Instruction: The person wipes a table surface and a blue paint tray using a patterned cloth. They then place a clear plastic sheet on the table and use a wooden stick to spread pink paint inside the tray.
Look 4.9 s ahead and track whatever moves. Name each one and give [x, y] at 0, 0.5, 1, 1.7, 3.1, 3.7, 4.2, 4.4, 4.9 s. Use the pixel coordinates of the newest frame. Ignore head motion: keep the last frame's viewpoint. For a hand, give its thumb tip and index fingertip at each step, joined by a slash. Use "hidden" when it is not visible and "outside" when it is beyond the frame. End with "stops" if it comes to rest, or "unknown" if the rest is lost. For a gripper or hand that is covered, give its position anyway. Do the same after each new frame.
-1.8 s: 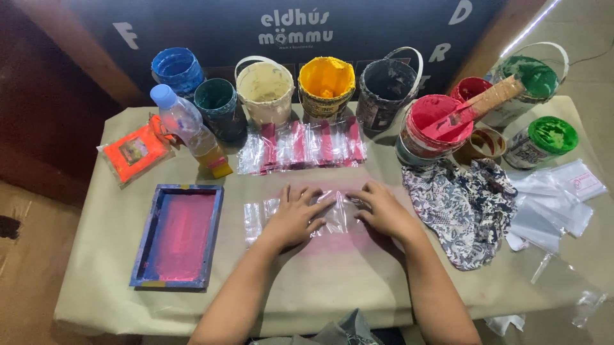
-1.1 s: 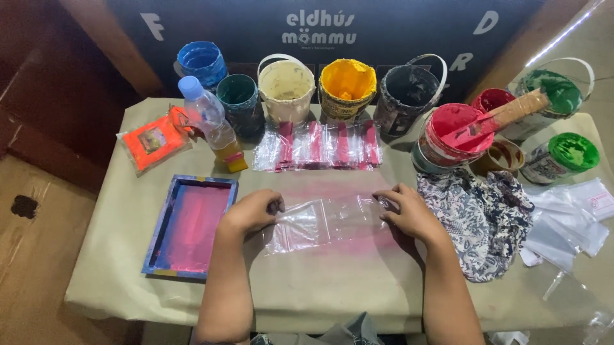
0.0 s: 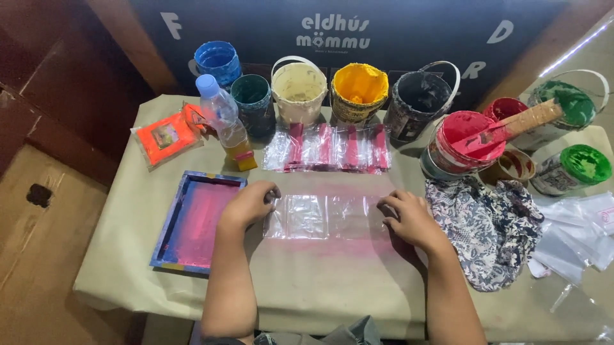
clear plastic sheet: [326, 218] [329, 217] [329, 217] [329, 218] [345, 203] [337, 206] [341, 200] [342, 197] [334, 205]
left hand: [273, 207]/[277, 196] [260, 201]/[272, 195] [266, 197]/[269, 194] [269, 219]/[272, 214] [293, 200]/[290, 200] [277, 190]/[282, 173] [280, 194]/[284, 178] [277, 193]/[280, 190] [277, 204]/[280, 194]
right hand: [386, 220]/[380, 204] [386, 221]/[378, 205] [387, 216]/[381, 204] [380, 220]/[382, 220] [398, 198]/[394, 194] [396, 193]/[392, 194] [404, 187]/[398, 185] [406, 189]/[402, 182] [394, 198]/[389, 182]

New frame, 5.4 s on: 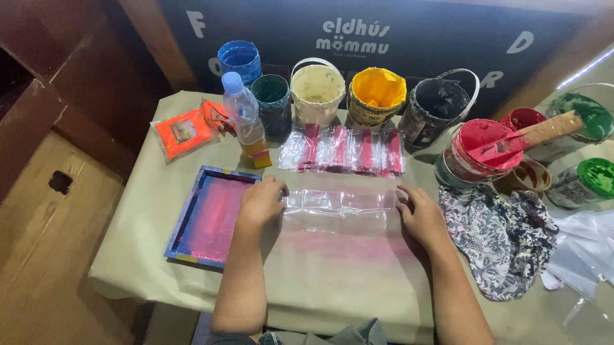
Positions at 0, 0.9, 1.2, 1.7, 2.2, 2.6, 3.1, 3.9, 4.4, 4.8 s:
left hand: [285, 205]/[286, 196] [276, 213]/[278, 192] [277, 215]/[280, 193] [282, 215]/[284, 195] [284, 218]/[286, 197] [286, 217]/[287, 197] [285, 215]/[286, 194] [283, 212]/[284, 194] [285, 189]/[286, 174] [218, 227]/[213, 211]
right hand: [400, 205]/[397, 186] [398, 227]/[396, 203] [400, 228]/[398, 205] [405, 229]/[402, 205] [408, 231]/[405, 207] [408, 233]/[406, 207] [407, 232]/[406, 204] [408, 223]/[406, 202] [425, 198]/[424, 190] [399, 195]/[392, 183]

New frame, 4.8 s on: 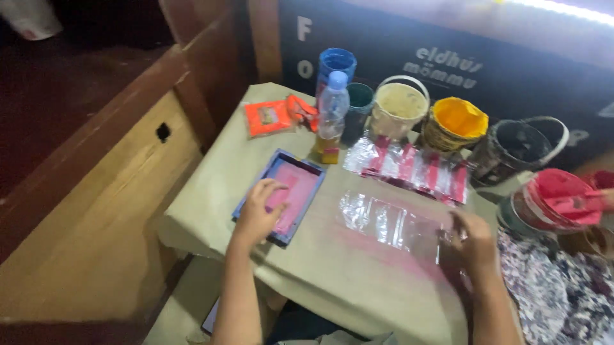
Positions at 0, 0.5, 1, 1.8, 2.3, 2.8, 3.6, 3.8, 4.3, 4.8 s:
blue tray with pink screen: [281, 196] [278, 195] [370, 226] [462, 256] [459, 257] [464, 262] [459, 254] stops
left hand: [287, 203]/[286, 189] [257, 182]/[252, 178] [342, 225]/[338, 208] [433, 250]/[429, 229] [428, 248]/[425, 232] [429, 263]/[430, 239] [423, 261]/[425, 230] stops
right hand: [454, 225]/[451, 211] [302, 219]/[304, 194] [410, 246]/[410, 229] [505, 281]/[516, 267] [502, 283]/[511, 268] [508, 290]/[521, 275] [506, 288]/[509, 264] [504, 288]/[507, 264] [498, 287]/[503, 263] [494, 292]/[489, 271]

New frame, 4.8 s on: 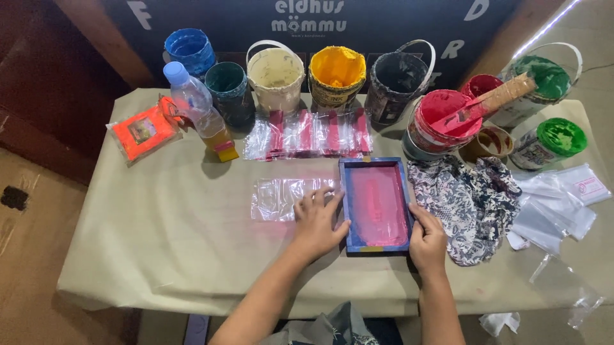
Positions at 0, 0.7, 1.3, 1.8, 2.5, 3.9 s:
wooden stick with pink paint: [485, 104] [485, 104] [485, 104] [485, 104] [463, 102] [478, 124]
left hand: [348, 223]/[341, 193] [337, 190]/[342, 192] [352, 202]/[339, 190] stops
right hand: [418, 224]/[409, 207] [421, 213]/[408, 214] [418, 207]/[410, 198] [510, 134]/[516, 119] [462, 102]/[474, 101] [509, 111]/[502, 112]

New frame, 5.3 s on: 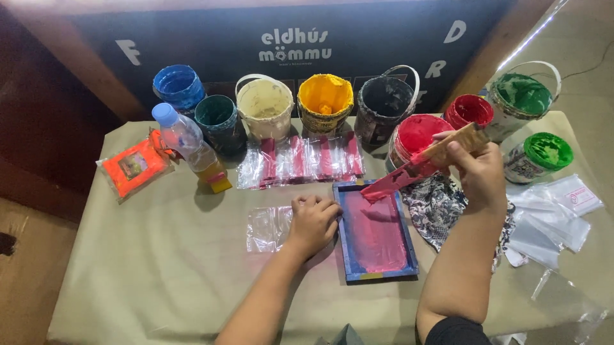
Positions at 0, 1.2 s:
wooden stick with pink paint: [425, 163] [411, 178]
right hand: [448, 143]/[439, 138] [426, 175]/[413, 166]

